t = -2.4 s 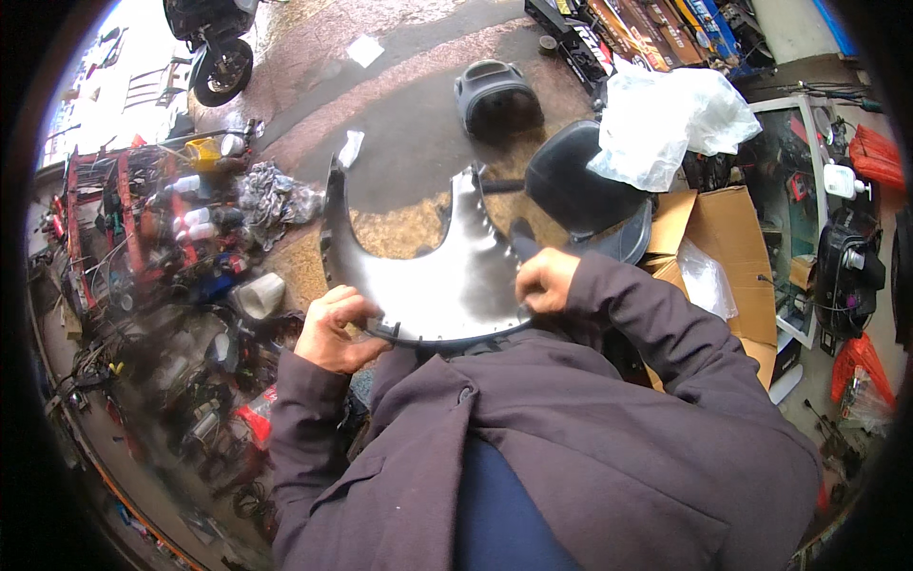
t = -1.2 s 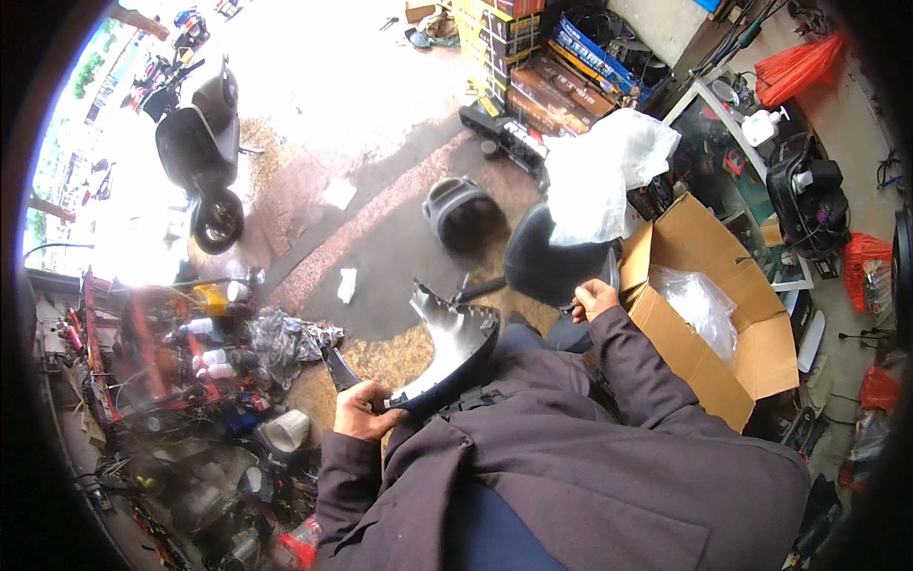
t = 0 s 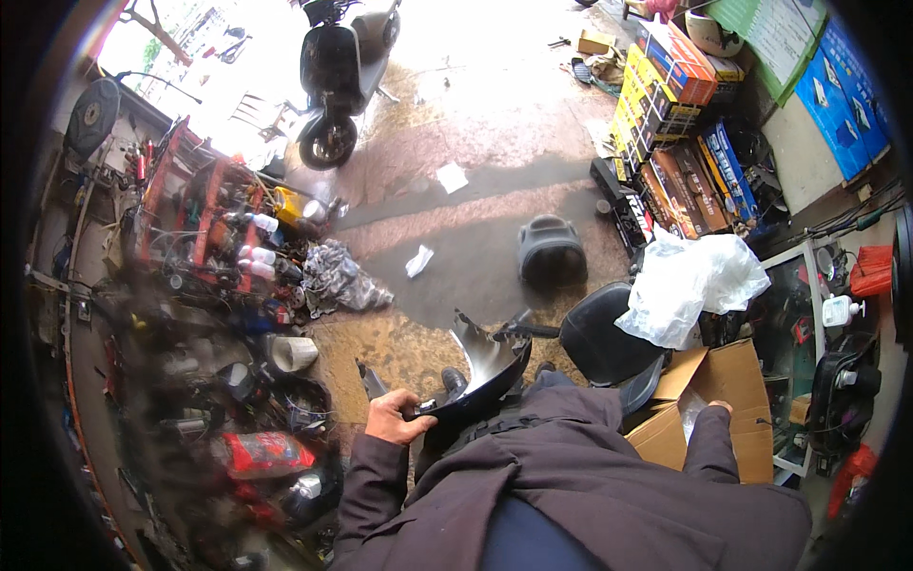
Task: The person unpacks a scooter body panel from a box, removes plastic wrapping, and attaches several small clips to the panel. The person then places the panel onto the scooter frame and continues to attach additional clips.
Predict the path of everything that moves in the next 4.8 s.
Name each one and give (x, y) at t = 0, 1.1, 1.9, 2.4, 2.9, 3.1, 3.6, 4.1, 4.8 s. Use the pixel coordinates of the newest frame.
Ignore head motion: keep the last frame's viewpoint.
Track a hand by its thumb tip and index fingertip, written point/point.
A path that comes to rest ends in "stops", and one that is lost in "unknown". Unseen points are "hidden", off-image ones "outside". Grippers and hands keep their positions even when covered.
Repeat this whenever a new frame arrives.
black and silver scooter body panel: (478, 378) (350, 359) (347, 251) (350, 200) (378, 136) (392, 125) (406, 102) (428, 68) (438, 43)
left hand: (431, 421)/(418, 409) (346, 392)/(345, 378) (315, 305)/(319, 311) (335, 223)/(337, 230) (354, 141)/(356, 148) (370, 123)/(379, 139) (393, 99)/(398, 114) (394, 72)/(402, 73) (399, 32)/(404, 41)
right hand: (711, 403)/(716, 402) (363, 351)/(365, 337) (322, 294)/(329, 288) (343, 221)/(348, 213) (373, 136)/(381, 133) (375, 120)/(383, 118) (384, 107)/(393, 106) (470, 63)/(482, 65) (480, 51)/(486, 56)

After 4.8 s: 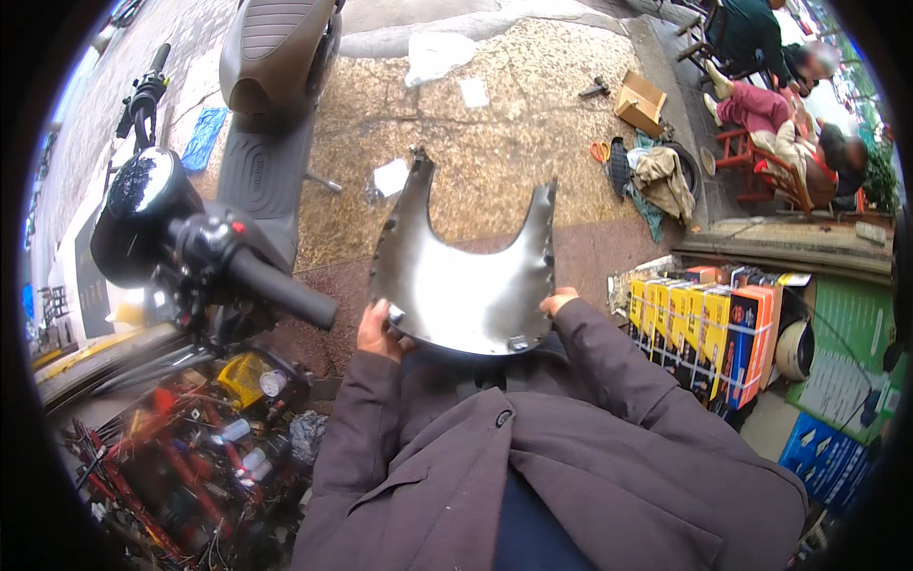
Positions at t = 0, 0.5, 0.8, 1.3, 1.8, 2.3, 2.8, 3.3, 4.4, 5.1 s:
black and silver scooter body panel: (465, 293) (426, 276) (423, 285) (432, 295) (436, 306) (449, 305) (441, 290) (426, 266) (418, 244) (418, 244)
small metal clip: hidden hidden hidden hidden hidden hidden (364, 178) (417, 238) (442, 260) (442, 262)
left hand: (387, 307)/(392, 297) (411, 300)/(395, 283) (421, 328)/(396, 315) (448, 346)/(428, 351) (478, 347)/(461, 363) (504, 339)/(486, 361) (515, 327)/(491, 348) (480, 307)/(450, 319) (446, 262)/(437, 259) (447, 264)/(438, 263)
right hand: (539, 306)/(543, 300) (489, 232)/(497, 239) (487, 172)/(493, 181) (412, 143)/(413, 144) (374, 183)/(373, 181) (379, 183)/(379, 179) (365, 174)/(363, 177) (417, 229)/(418, 236) (441, 257)/(434, 262) (442, 257)/(433, 263)

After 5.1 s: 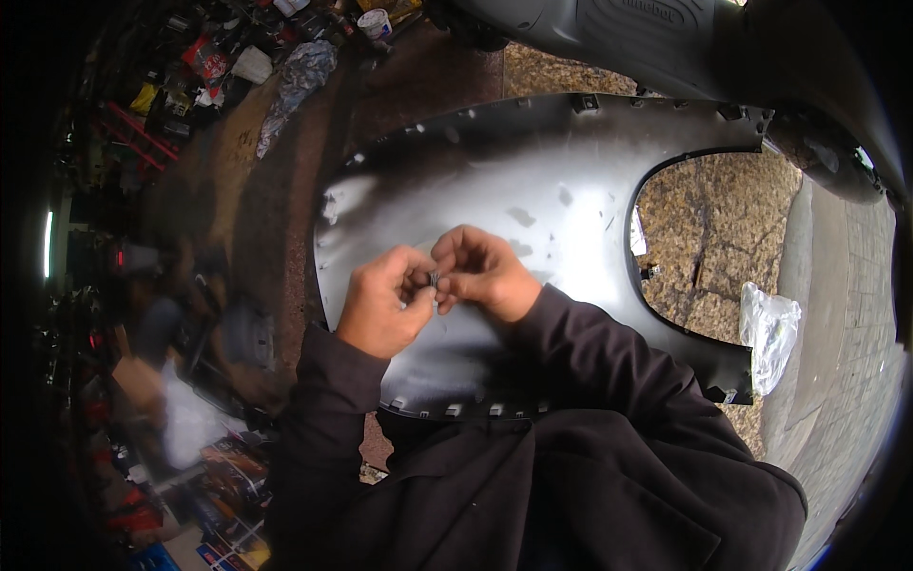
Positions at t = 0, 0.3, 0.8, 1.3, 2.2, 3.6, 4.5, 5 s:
black and silver scooter body panel: (516, 243) (516, 243) (516, 243) (516, 243) (516, 243) (486, 253) (380, 270) (361, 326)
left hand: (426, 289)/(430, 271) (423, 291)/(426, 274) (414, 298)/(418, 276) (414, 297)/(416, 279) (410, 294)/(410, 280) (318, 272)/(281, 229) (219, 327)/(195, 320) (198, 398)/(180, 391)
right hand: (443, 285)/(438, 259) (440, 288)/(434, 261) (432, 296)/(431, 269) (436, 297)/(437, 281) (439, 300)/(441, 283) (677, 179)/(683, 163) (657, 318)/(664, 317) (618, 196)/(624, 184)

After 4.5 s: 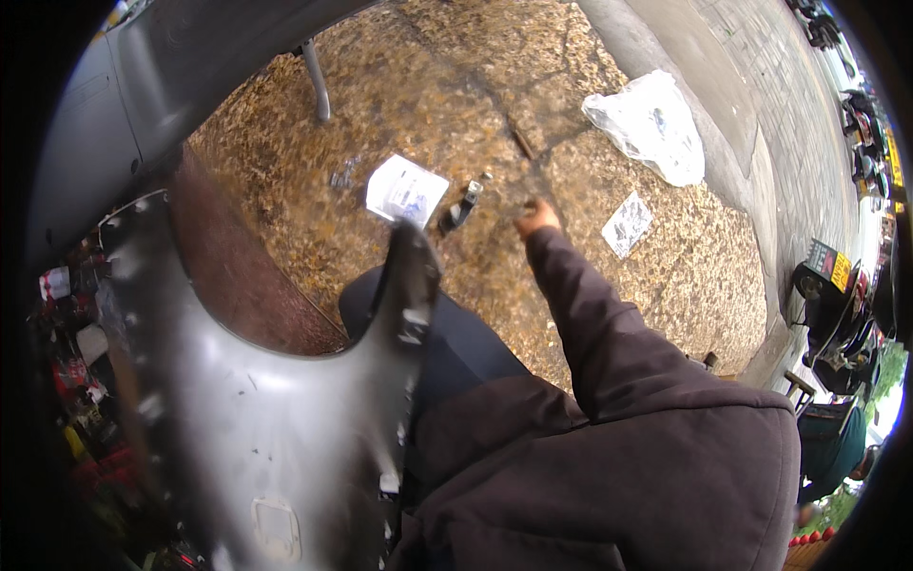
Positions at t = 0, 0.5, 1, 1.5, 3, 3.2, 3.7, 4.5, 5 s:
black and silver scooter body panel: (271, 443) (302, 493) (312, 502) (305, 495) (306, 499) (309, 497) (306, 498) (308, 490) (283, 396)
left hand: outside outside outside outside outside outside outside outside (245, 570)/(226, 568)
right hand: (518, 219)/(526, 208) (366, 165)/(362, 146) (365, 169)/(365, 156) (353, 174)/(362, 169) (343, 182)/(353, 164) (350, 179)/(355, 169) (338, 170)/(346, 167) (340, 189)/(348, 189) outside

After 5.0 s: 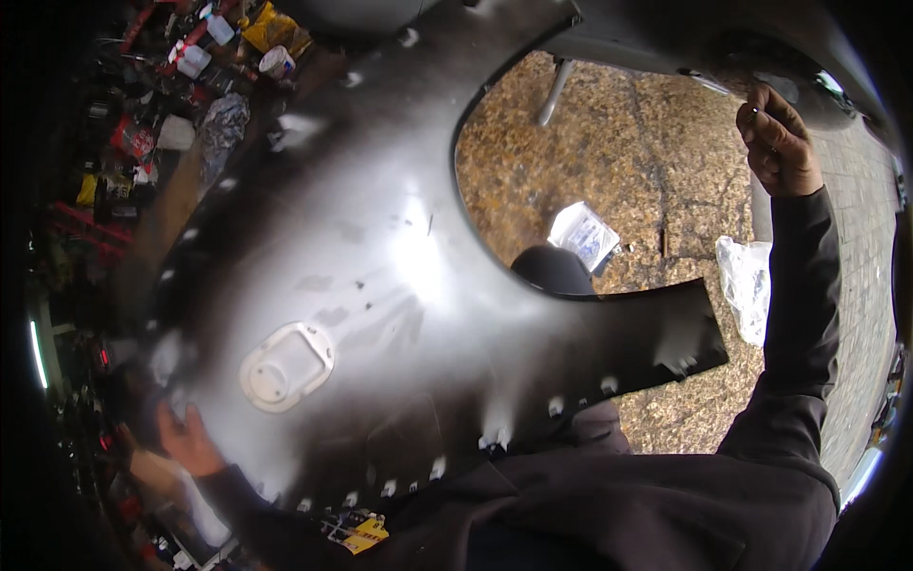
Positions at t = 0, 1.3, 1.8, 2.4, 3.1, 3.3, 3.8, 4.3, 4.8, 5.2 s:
black and silver scooter body panel: (357, 300) (372, 279) (372, 280) (377, 278) (378, 280) (378, 279) (375, 283) (375, 283) (381, 282) (383, 281)
small metal clip: (753, 108) (229, 329) (194, 361) (180, 358) (178, 353) (181, 349) (180, 353) (179, 354) (191, 351) (204, 337)
left hand: (187, 408)/(166, 392) (207, 398)/(183, 377) (211, 401)/(183, 380) (211, 397)/(186, 378) (211, 396)/(186, 379) (210, 394)/(186, 378) (211, 395)/(187, 378) (211, 397)/(185, 380) (218, 397)/(191, 381) (222, 394)/(199, 377)
right hand: (759, 119)/(758, 121) (221, 352)/(235, 359) (190, 377)/(208, 380) (181, 379)/(200, 381) (180, 376)/(200, 378) (182, 368)/(204, 373) (181, 371)/(201, 373) (181, 375)/(201, 380) (185, 366)/(202, 362) (197, 349)/(220, 348)

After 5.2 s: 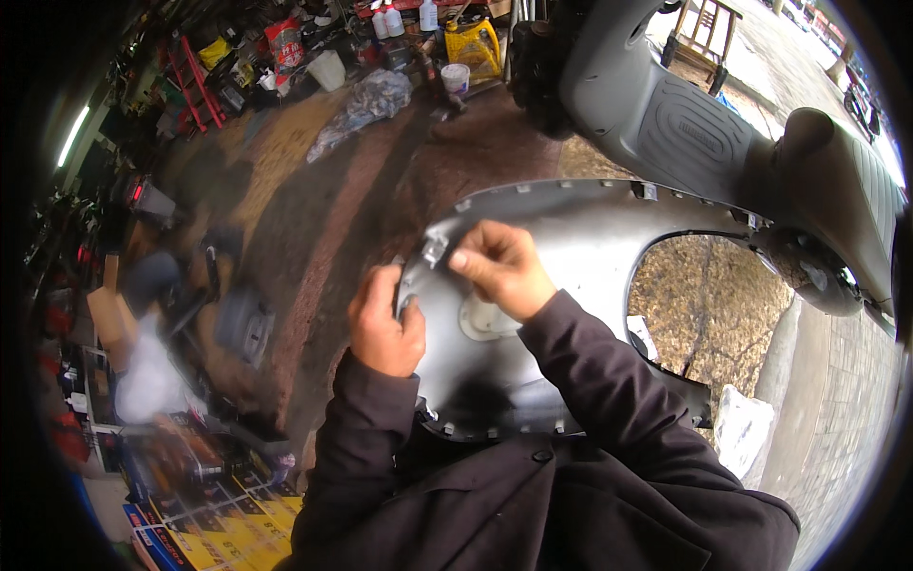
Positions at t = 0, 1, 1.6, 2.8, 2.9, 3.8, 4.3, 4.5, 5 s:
black and silver scooter body panel: (531, 300) (505, 291) stops
small metal clip: (434, 250) (386, 245) stops
small metal clip: hidden hidden (514, 364) (502, 353) stops
left hand: (409, 302)/(404, 275) (432, 334)/(431, 301) (510, 364)/(503, 351) (496, 358)/(497, 352) stops
right hand: (457, 254)/(471, 266) (519, 325)/(499, 330) (515, 339)/(487, 349) (510, 352)/(506, 354) (509, 353)/(506, 355) (504, 360)/(504, 356) stops

